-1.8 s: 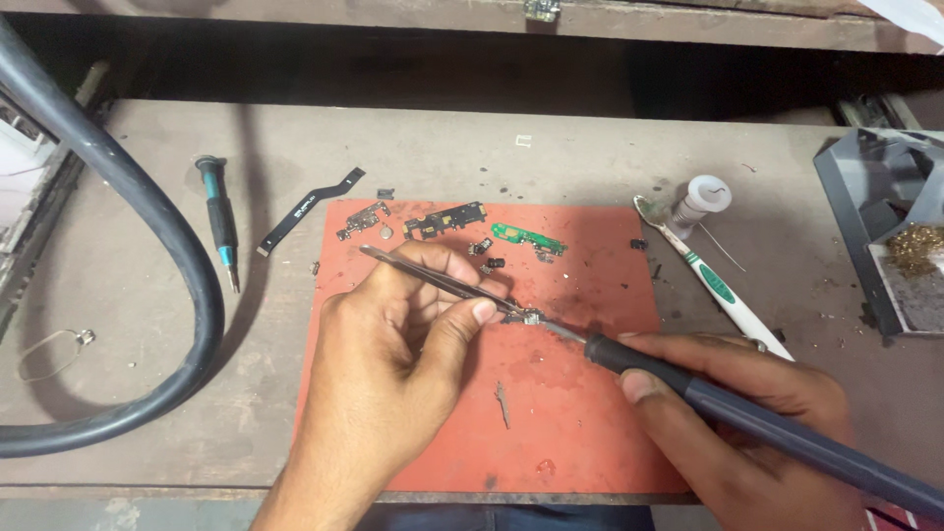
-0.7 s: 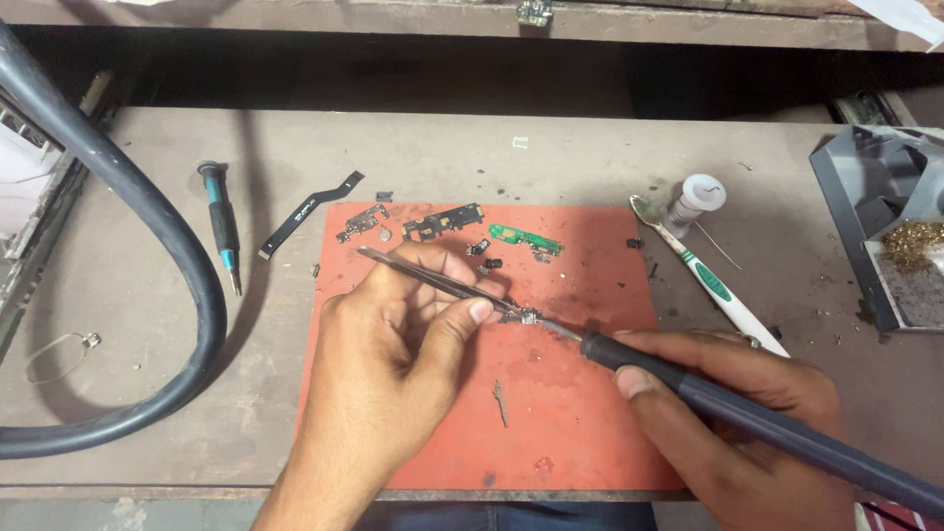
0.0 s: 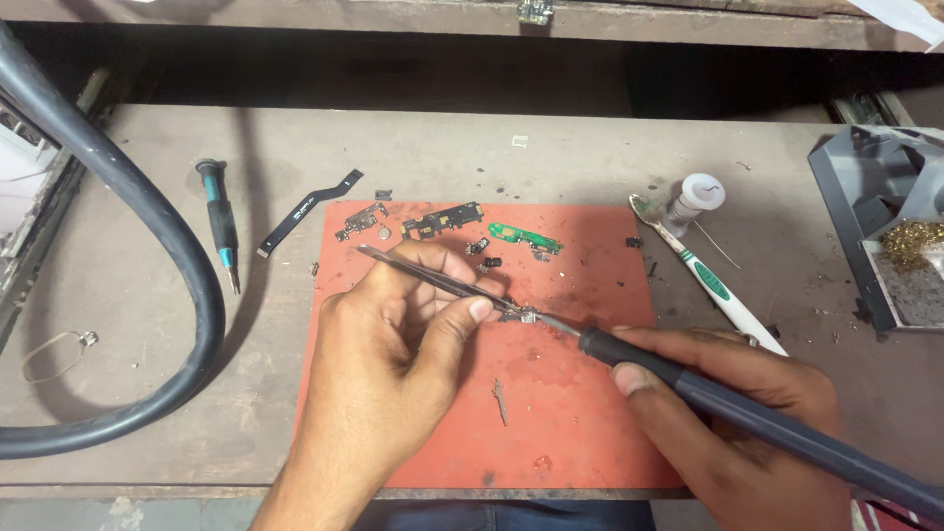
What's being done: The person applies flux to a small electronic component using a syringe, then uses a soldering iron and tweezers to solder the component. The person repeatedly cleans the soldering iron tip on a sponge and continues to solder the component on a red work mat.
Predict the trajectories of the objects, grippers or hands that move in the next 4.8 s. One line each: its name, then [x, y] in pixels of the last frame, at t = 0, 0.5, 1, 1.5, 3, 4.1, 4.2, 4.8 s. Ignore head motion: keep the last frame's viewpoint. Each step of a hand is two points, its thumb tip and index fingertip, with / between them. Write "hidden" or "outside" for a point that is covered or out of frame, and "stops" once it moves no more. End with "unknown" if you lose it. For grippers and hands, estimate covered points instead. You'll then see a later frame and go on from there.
blue-grey soldering iron: [711, 398] [711, 400] [711, 399] [712, 401] [728, 404] stops

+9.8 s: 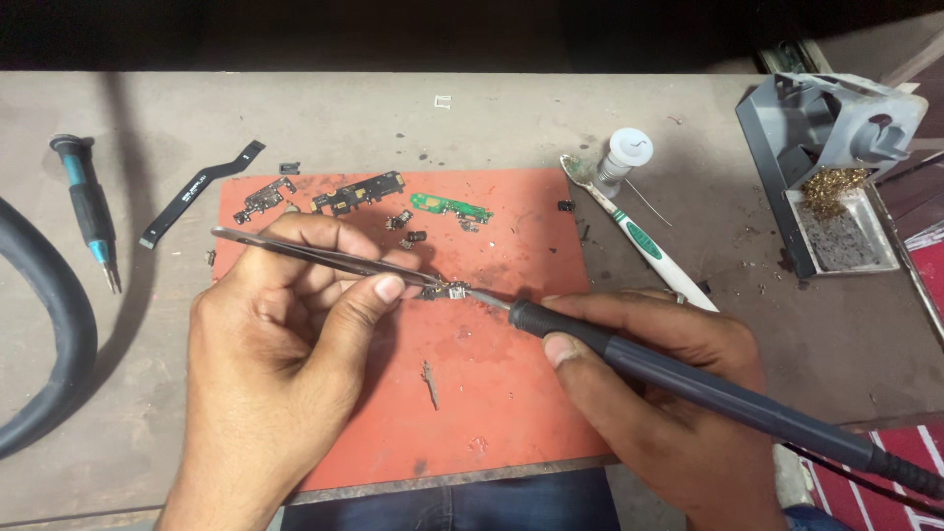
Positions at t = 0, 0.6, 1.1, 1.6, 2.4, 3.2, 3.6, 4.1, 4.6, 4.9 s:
left hand: [383, 279]/[374, 255] [390, 286]/[381, 257] [396, 288]/[387, 260] [393, 287]/[383, 259] [396, 285]/[386, 256] [394, 287]/[385, 259] [391, 289]/[385, 260] stops

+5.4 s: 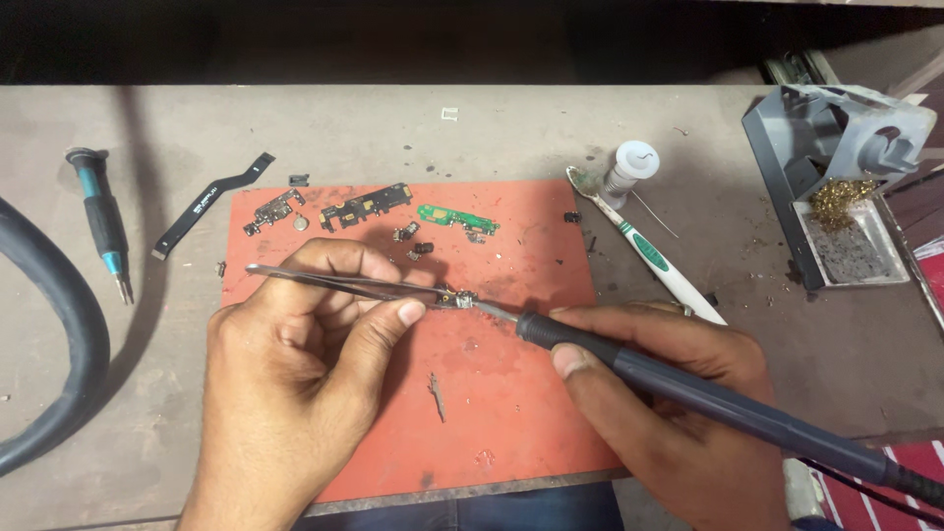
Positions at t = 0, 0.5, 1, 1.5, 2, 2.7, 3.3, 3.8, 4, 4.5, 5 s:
blue-grey soldering iron: [673, 383] [672, 382] [665, 377] [664, 376] [662, 374] [674, 273] [655, 229] stops
right hand: [573, 360]/[565, 324] [571, 359]/[563, 315] [572, 363]/[564, 322] [578, 360]/[582, 318] [573, 360]/[573, 317] [571, 268]/[564, 248] [550, 261]/[545, 260] [551, 260]/[545, 256] [553, 260]/[544, 259] [553, 264]/[543, 260] [548, 265]/[543, 268]

